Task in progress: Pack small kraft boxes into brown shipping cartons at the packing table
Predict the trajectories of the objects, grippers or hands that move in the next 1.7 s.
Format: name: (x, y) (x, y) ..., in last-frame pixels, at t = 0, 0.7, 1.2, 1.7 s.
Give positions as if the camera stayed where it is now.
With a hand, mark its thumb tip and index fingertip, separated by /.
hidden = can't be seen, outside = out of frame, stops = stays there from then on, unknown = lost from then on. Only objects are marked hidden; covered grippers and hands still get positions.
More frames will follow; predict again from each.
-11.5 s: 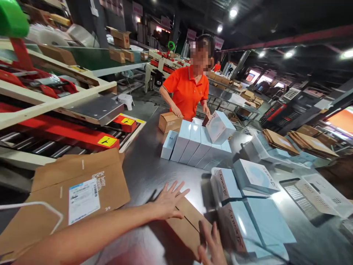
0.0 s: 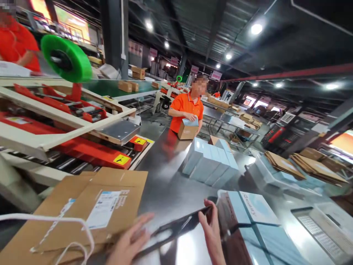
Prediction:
brown shipping carton: (174, 230) (182, 244) (179, 224) hidden
right hand: (199, 214)/(204, 201) (210, 262)/(203, 245) (211, 224)/(212, 214) (230, 199)/(230, 190)

